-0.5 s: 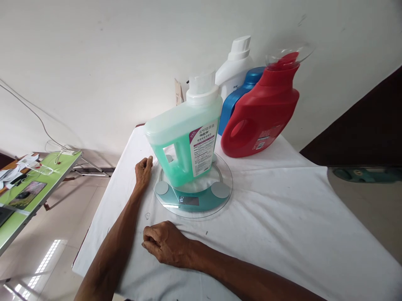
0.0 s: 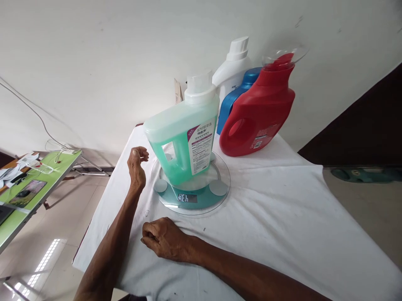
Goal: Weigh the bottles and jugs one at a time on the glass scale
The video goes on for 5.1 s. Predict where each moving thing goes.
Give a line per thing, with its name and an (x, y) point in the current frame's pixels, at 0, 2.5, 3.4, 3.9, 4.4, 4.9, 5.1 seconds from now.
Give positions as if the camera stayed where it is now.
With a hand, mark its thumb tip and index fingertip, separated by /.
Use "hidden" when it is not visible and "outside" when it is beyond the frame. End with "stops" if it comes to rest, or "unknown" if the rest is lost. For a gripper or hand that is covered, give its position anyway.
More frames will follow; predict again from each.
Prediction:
beige squeeze tube: (178, 92) (178, 92) (165, 103) (184, 142) (188, 145) stops
left hand: (134, 149)/(147, 154) (209, 115)/(202, 121) (180, 109)/(172, 110) (203, 155)/(193, 149) (159, 146)/(165, 149) (149, 149)/(155, 158) (147, 150)/(152, 159)

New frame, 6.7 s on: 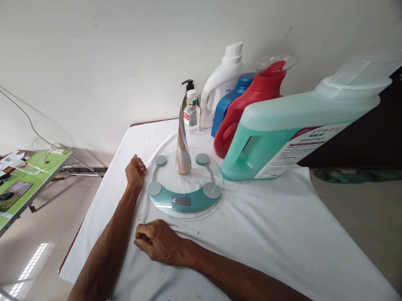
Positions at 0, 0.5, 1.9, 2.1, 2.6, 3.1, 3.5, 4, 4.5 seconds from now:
left hand: (138, 153)/(137, 163) (138, 152)/(138, 163) (143, 153)/(141, 163) (143, 153)/(141, 163) (143, 153)/(141, 163) (145, 154)/(142, 164) (144, 153)/(141, 164) (133, 146)/(131, 160) (197, 170)/(180, 144)

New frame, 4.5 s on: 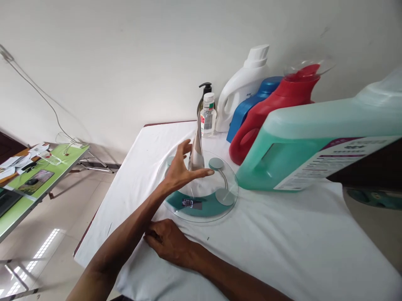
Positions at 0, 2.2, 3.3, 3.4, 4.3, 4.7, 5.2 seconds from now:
small clear bottle with white cap: (209, 115) (192, 116) (194, 157) stops
left hand: (212, 173)/(194, 146) (207, 124)/(196, 119) (149, 152)/(156, 159) (152, 154)/(157, 161) (158, 157)/(160, 162) stops

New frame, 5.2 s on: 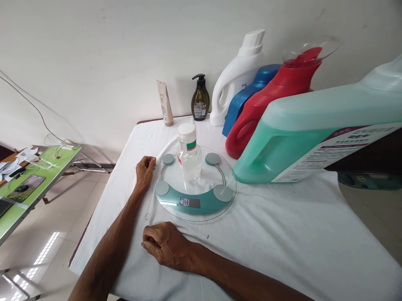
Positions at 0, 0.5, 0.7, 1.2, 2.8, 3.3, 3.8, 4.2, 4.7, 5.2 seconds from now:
small clear bottle with white cap: (190, 154) (190, 154) (190, 154) (189, 152) (152, 108) stops
dark olive pump bottle: (200, 100) (200, 100) (200, 100) (200, 100) (200, 100) (201, 100) (184, 105) (184, 148) stops
left hand: (155, 158)/(155, 163) (155, 159)/(155, 163) (156, 158)/(154, 159) (204, 174)/(192, 154) (169, 113)/(155, 102) (213, 99)/(199, 94) (197, 107)/(183, 98) (199, 151)/(183, 138) (178, 149)/(170, 141) (149, 154)/(151, 158)

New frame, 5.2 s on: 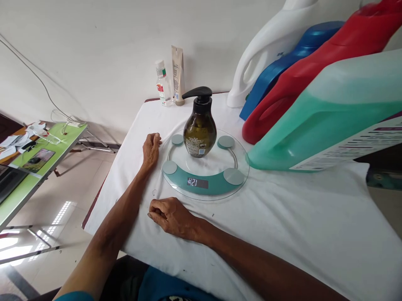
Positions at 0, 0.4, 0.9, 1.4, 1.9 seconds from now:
left hand: (157, 131)/(159, 137) (160, 134)/(161, 139) (161, 135)/(161, 139) (162, 137)/(163, 140) (163, 138)/(163, 140)

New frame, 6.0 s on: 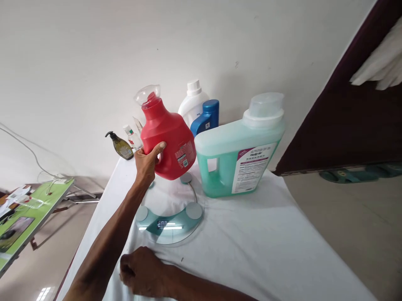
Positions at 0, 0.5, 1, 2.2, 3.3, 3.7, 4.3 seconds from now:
red detergent jug with clear cap: (166, 140) (153, 170) (156, 166) (156, 166) (156, 166) (156, 166) (156, 171)
left hand: (165, 142)/(152, 155) (143, 178)/(133, 188) (118, 168)/(127, 184) (134, 176)/(132, 190) (137, 177)/(130, 190) (136, 177)/(131, 190) (117, 171)/(132, 179)

